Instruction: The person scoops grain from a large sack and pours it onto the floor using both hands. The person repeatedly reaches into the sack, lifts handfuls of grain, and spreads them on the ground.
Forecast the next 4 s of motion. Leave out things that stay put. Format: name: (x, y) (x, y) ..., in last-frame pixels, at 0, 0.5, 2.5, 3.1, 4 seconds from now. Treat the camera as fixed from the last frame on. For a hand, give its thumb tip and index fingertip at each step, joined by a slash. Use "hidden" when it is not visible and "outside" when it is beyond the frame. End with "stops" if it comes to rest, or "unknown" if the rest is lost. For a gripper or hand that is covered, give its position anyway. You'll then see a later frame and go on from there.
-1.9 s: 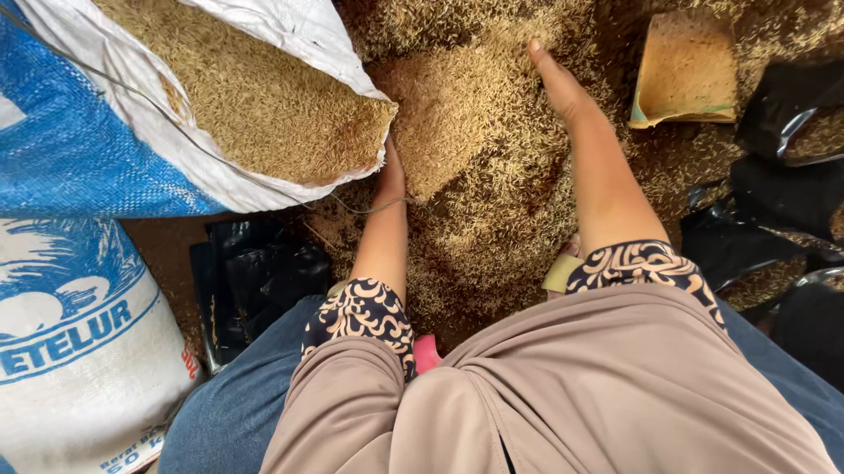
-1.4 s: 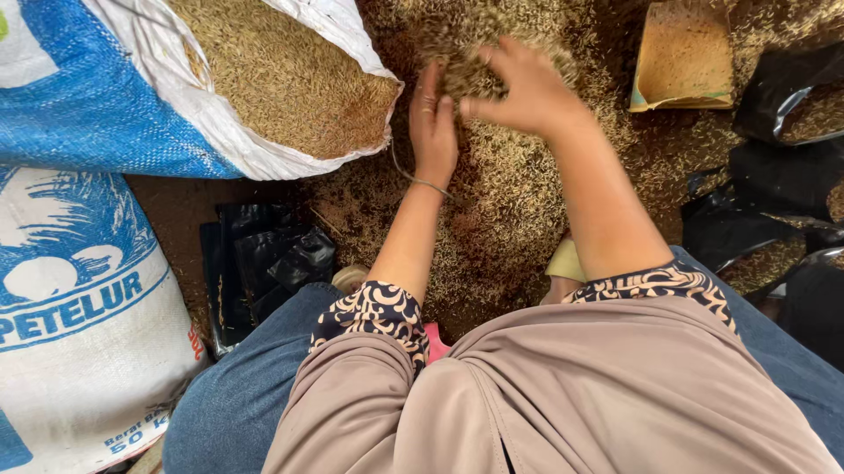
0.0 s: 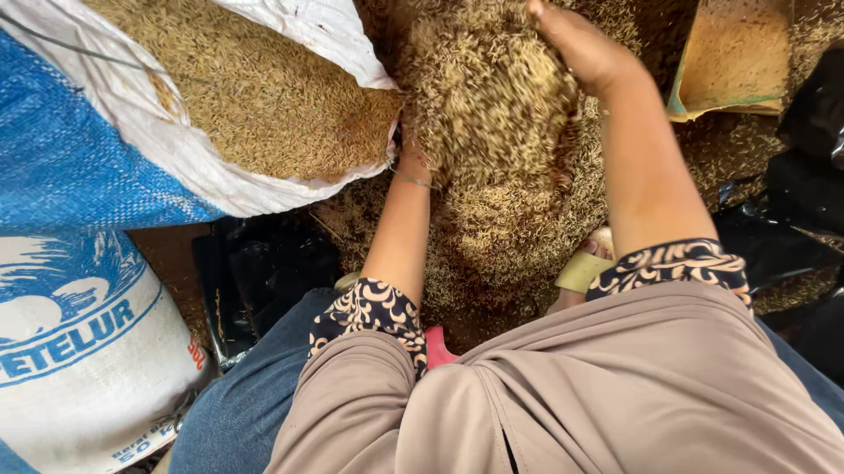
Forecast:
heap of golden grain husks: (485, 99) (510, 104) (480, 73) (520, 116) (497, 97)
left hand: (438, 88)/(434, 88) (385, 21)/(357, 36) (423, 11)/(406, 4) (503, 99)/(490, 67) (403, 1)/(352, 2)

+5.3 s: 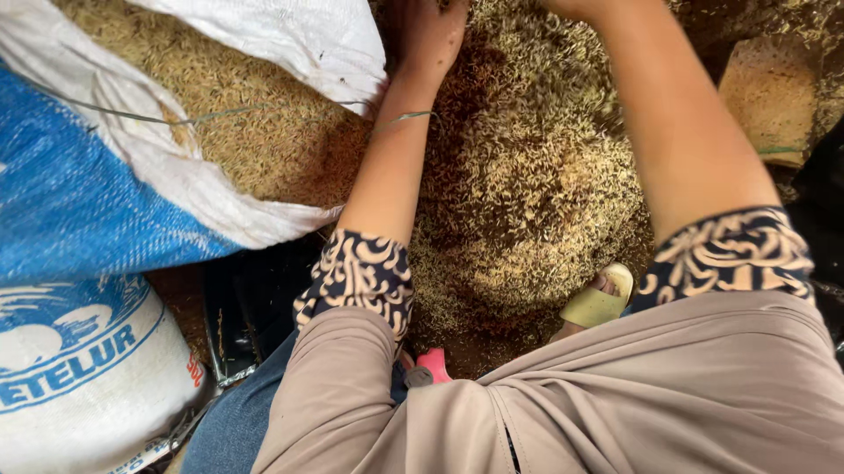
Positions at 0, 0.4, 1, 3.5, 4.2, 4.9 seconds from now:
heap of golden grain husks: hidden (514, 113) (538, 92) (503, 120) (515, 106) (527, 129)

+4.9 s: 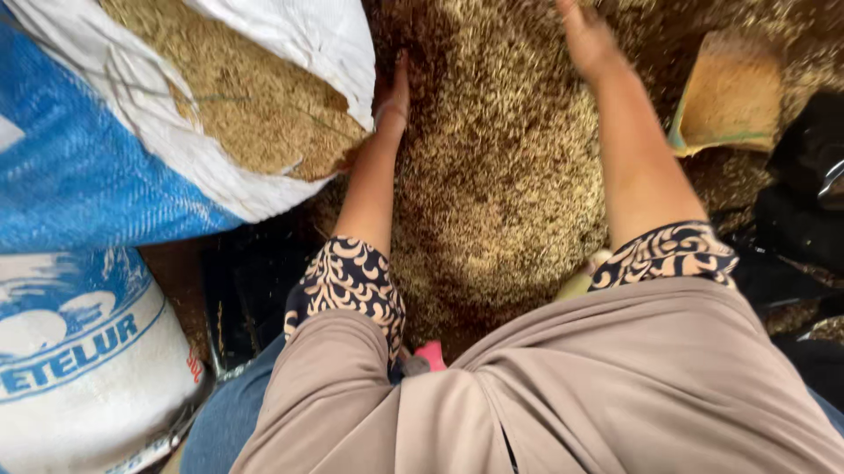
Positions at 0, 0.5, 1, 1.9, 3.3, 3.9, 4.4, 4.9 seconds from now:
heap of golden grain husks: (498, 125) (479, 103) (517, 138) (463, 188) (484, 142) (478, 122) (491, 123) (489, 122)
left hand: (407, 60)/(394, 71) (412, 53)/(408, 32) (430, 156)/(426, 143) (348, 157)/(370, 139) (414, 90)/(406, 83) (354, 110)/(374, 78) (389, 57)/(384, 72) (410, 50)/(390, 49)
right hand: (565, 5)/(585, 9) (495, 28)/outside (424, 109)/(411, 96) (388, 151)/(388, 131) (476, 93)/(465, 59) (518, 37)/(555, 47) outside/(544, 3) (504, 1)/(524, 7)

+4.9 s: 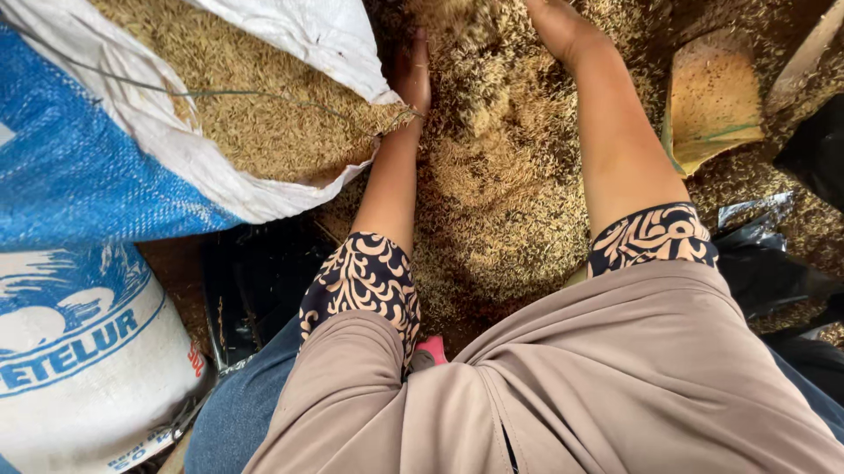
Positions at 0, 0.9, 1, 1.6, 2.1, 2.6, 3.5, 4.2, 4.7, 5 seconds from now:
yellow-green plastic scoop: (713, 103) (713, 103) (713, 103) (713, 103) (708, 121) (715, 123) stops
heap of golden grain husks: (498, 112) (489, 113) (484, 100) (507, 133) (503, 147) (506, 149) (513, 124) (487, 139) (486, 140) (483, 145)
left hand: (416, 35)/(394, 34) (469, 147)/(450, 108) (457, 124)/(437, 83) (383, 162)/(351, 155) (364, 166)/(330, 167) (387, 149)/(380, 149) (481, 131)/(414, 91) (459, 133)/(470, 123) (457, 128)/(461, 119) (450, 120)/(473, 128)
right hand: outside (483, 157)/(471, 111) (476, 129)/(464, 83) (594, 94)/(620, 74) (664, 80)/(659, 77) (599, 73)/(619, 70) (562, 96)/(583, 54) (467, 177)/(478, 104) (475, 121)/(490, 110) (464, 175)/(469, 111)

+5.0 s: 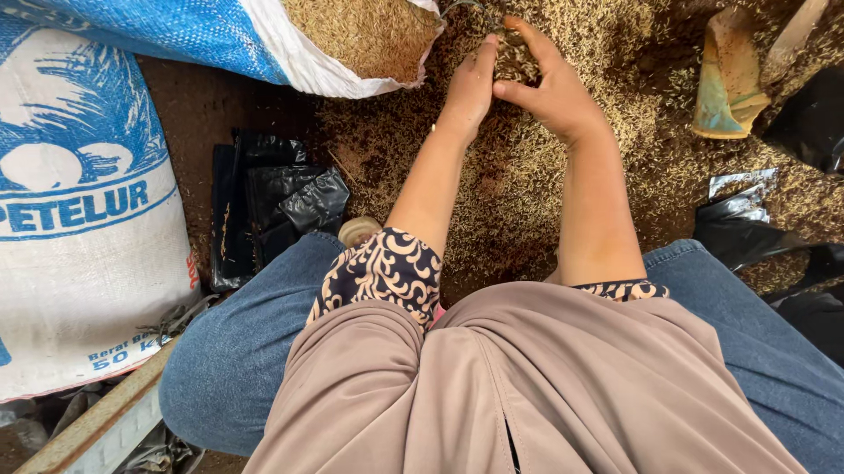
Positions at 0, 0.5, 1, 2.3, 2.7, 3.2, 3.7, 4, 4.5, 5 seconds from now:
heap of golden grain husks: (520, 68) (532, 67) (527, 71) (528, 90) (548, 84) (537, 86) (540, 82) (514, 83) (509, 97) (523, 80)
left hand: (492, 40)/(507, 61) (512, 48)/(511, 70) (508, 40)/(503, 48) (519, 78)/(509, 58) (518, 79)/(507, 26) (493, 57)/(484, 41) (507, 81)/(499, 40) (451, 100)/(454, 88) (442, 86)/(443, 74) (429, 91)/(426, 80)
right hand: (502, 86)/(516, 25) (511, 77)/(518, 41) (538, 38)/(541, 17) outside (520, 26)/outside (560, 13)/outside (549, 54)/(556, 14) (544, 62)/(534, 57) (507, 87)/(507, 64) (545, 50)/(534, 39)

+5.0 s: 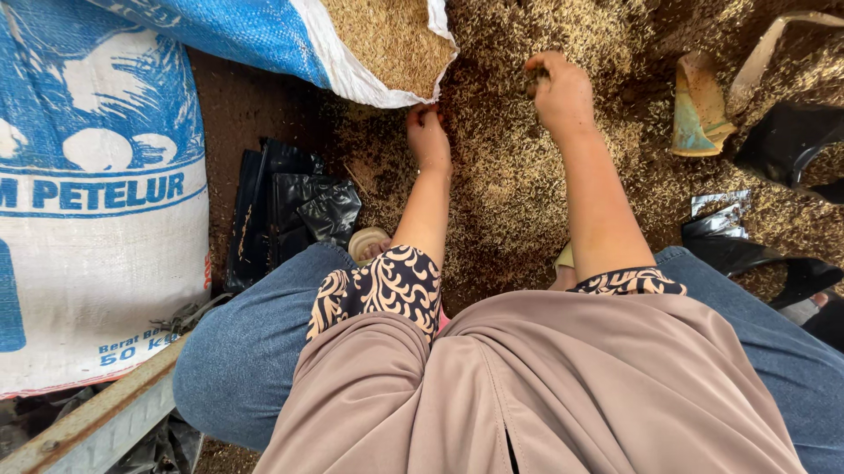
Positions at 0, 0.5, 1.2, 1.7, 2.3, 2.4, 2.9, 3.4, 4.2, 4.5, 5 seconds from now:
heap of golden grain husks: (521, 99) (541, 78) (525, 75) (536, 71) (532, 85) (516, 79) (515, 105) (509, 116) (525, 90) (509, 130) (506, 132)
left hand: (432, 112)/(429, 103) (385, 97)/(391, 89) (402, 74)/(429, 50) (409, 113)/(434, 86) (445, 92)/(450, 84) (476, 90)/(465, 75) (399, 108)/(366, 101) (417, 111)/(415, 105) (456, 64)/(447, 60) (418, 119)/(392, 117) (420, 123)/(408, 121)
right hand: (539, 76)/(528, 68) (427, 62)/(412, 31) (442, 93)/(440, 74) (380, 52)/(363, 22) (460, 94)/(465, 70) (491, 92)/(490, 64) (600, 75)/(611, 78) (598, 53)/(595, 72) (598, 22)/(600, 20) (597, 74)/(609, 85) (598, 53)/(587, 72)

